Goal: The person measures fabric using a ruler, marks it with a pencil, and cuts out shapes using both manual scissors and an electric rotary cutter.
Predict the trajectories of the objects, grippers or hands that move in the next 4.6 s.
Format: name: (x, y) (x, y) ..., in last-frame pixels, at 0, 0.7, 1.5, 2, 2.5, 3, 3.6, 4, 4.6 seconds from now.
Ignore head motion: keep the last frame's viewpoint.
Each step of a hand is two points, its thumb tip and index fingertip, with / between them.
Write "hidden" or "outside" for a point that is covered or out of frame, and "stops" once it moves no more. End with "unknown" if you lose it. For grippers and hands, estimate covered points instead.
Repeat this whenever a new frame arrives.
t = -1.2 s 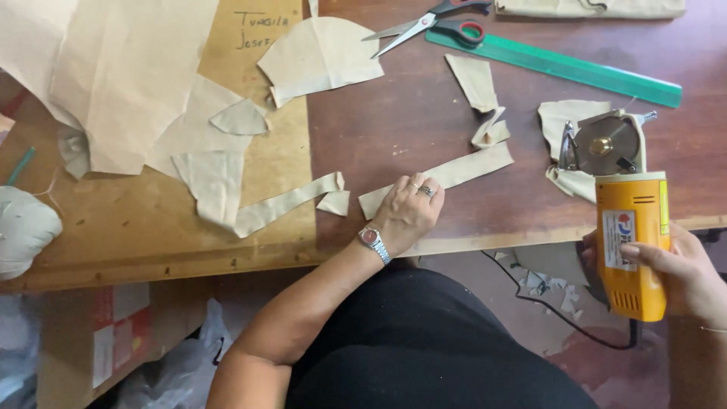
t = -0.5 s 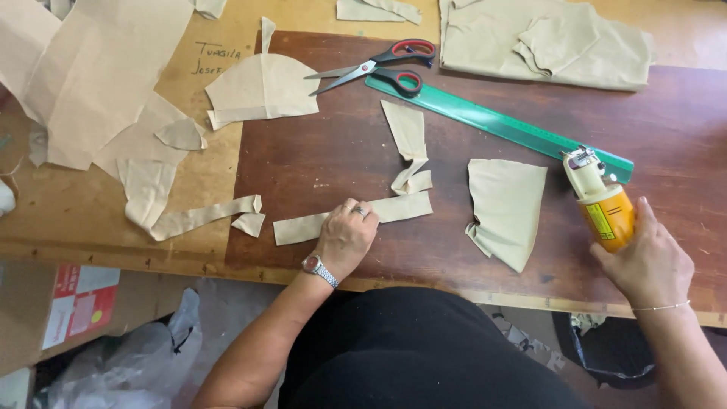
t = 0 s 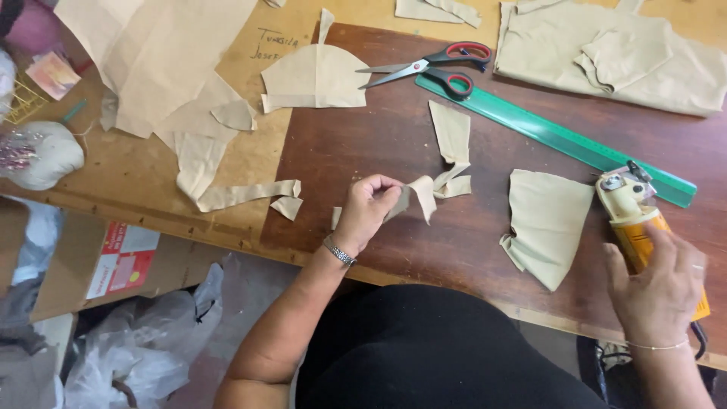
beige fabric strip: (409, 198) (371, 226) (370, 218) (365, 220) (354, 217) (361, 219) (428, 213) (434, 219) (381, 212)
tan pattern strip: (409, 198) (392, 225) (372, 220) (365, 218) (357, 215) (369, 218) (190, 143) (200, 147) (200, 147)
scissors with red and black handles: (425, 66) (425, 66) (425, 66) (425, 66) (425, 66) (425, 66) (425, 66) (425, 66) (409, 63)
left hand: (398, 190)/(402, 191) (363, 207)/(370, 201) (427, 263)/(427, 246) (411, 246)/(411, 242) (394, 237)/(393, 233) (401, 243)/(387, 246) (216, 164)/(195, 143) (398, 218)/(399, 180) (351, 235)/(344, 205)
right hand: (603, 250)/(642, 228) (401, 220)/(395, 214) (427, 257)/(435, 248) (416, 247)/(419, 241) (419, 245)/(422, 229) (409, 239)/(428, 229) (485, 261)/(477, 253) (500, 188)/(498, 177) (444, 60)/(467, 44)

